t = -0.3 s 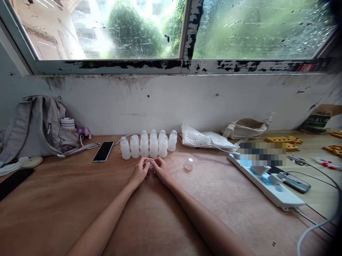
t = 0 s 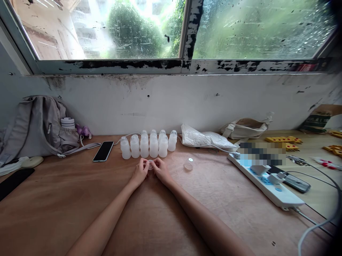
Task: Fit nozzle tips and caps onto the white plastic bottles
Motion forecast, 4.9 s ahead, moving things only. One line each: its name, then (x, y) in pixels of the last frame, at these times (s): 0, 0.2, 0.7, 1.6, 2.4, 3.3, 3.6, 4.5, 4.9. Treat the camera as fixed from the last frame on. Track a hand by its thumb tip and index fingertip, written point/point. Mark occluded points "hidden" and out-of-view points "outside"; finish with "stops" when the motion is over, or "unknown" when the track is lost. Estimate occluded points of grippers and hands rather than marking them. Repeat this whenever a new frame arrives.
translucent screw collar with nozzle tip: (150, 166) (150, 166) (151, 167) (150, 166) (150, 164) (149, 163) (129, 157) (147, 167) (147, 167)
clear plastic dome cap: (189, 164) (189, 164) (189, 164) (189, 164) (189, 164) (189, 164) (189, 164) (182, 159) (180, 158)
left hand: (149, 162)/(149, 163) (149, 162)/(149, 164) (150, 163)/(149, 165) (150, 164)/(149, 164) (150, 165)/(148, 162) (153, 164)/(152, 160) (136, 157)/(136, 155) (151, 171)/(148, 164) (151, 171)/(147, 163)
right hand: (151, 161)/(152, 165) (151, 162)/(152, 165) (151, 162)/(153, 165) (151, 162)/(154, 166) (153, 164)/(153, 164) (152, 161)/(153, 164) (176, 153)/(174, 157) (201, 155)/(204, 148) (180, 157)/(180, 151)

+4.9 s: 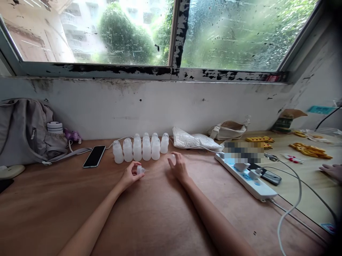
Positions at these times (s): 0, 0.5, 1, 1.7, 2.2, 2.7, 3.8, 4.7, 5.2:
translucent screw collar with nozzle tip: (140, 170) (142, 172) (144, 174) (147, 175) (147, 175) (146, 175) (153, 165) (150, 171) (152, 174)
clear plastic dome cap: (172, 159) (166, 163) stops
white plastic bottle: hidden hidden hidden (127, 141) (128, 140) (134, 168) (141, 173) (139, 175) (141, 177)
left hand: (144, 174)/(141, 166) (146, 177)/(142, 168) (147, 178)/(147, 169) (131, 135)/(129, 134) (132, 131)/(130, 129) (138, 159)/(134, 153) (145, 178)/(141, 170) (143, 179)/(140, 170) (145, 182)/(143, 171)
right hand: (172, 158)/(172, 153) (148, 172)/(146, 169) (149, 170)/(148, 171) (150, 166)/(149, 171) (151, 165)/(149, 172) (148, 170)/(148, 171) (159, 161)/(158, 167) (156, 165)/(156, 167) (155, 165)/(161, 174)

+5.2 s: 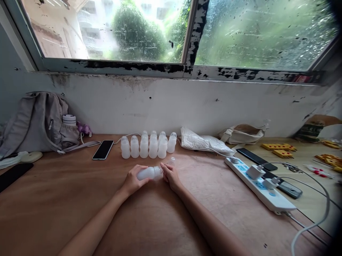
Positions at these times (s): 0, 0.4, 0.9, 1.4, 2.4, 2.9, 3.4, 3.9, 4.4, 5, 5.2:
translucent screw collar with nozzle tip: (157, 171) (157, 171) (158, 171) (159, 171) (155, 169) (154, 165) (153, 170) (152, 168) (158, 176) (155, 182) (156, 182)
clear plastic dome cap: (173, 162) (173, 162) (173, 162) (173, 162) (173, 162) (161, 153) (165, 155) (156, 165) (163, 174) (161, 181) (160, 181)
white plastic bottle: (146, 174) (146, 173) (147, 178) (152, 189) (150, 188) (148, 176) (145, 177) (143, 175) (148, 181) (145, 188) (146, 187)
left hand: (150, 178)/(148, 168) (150, 178)/(148, 168) (150, 176)/(150, 175) (153, 185)/(162, 187) (154, 186)/(160, 186) (154, 181)/(150, 173) (149, 181)/(146, 170) (147, 179)/(144, 169) (151, 186)/(150, 172) (149, 193)/(148, 180) (149, 193)/(148, 180)
right hand: (162, 163)/(166, 172) (162, 165)/(164, 173) (162, 166)/(161, 167) (157, 163)/(153, 165) (150, 165)/(148, 162) (161, 153)/(159, 153) (168, 155)/(167, 155) (157, 161)/(157, 163) (161, 153)/(156, 168) (152, 163)/(152, 176) (151, 163)/(152, 176)

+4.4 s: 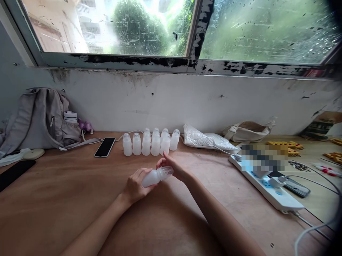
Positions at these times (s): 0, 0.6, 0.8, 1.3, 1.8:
translucent screw collar with nozzle tip: (161, 174) (159, 180) (159, 180) (160, 178) (146, 165)
clear plastic dome cap: (166, 171) (163, 179) (163, 179) (163, 177) (145, 163)
white plastic bottle: (151, 179) (148, 186) (149, 185) (151, 183) (146, 174)
left hand: (154, 184)/(153, 170) (152, 191)/(151, 178) (152, 191)/(151, 178) (156, 190)/(155, 172) (153, 180)/(143, 164)
right hand: (164, 151)/(159, 166) (155, 161)/(155, 174) (154, 161)/(155, 174) (155, 158)/(155, 172) (161, 155)/(160, 161)

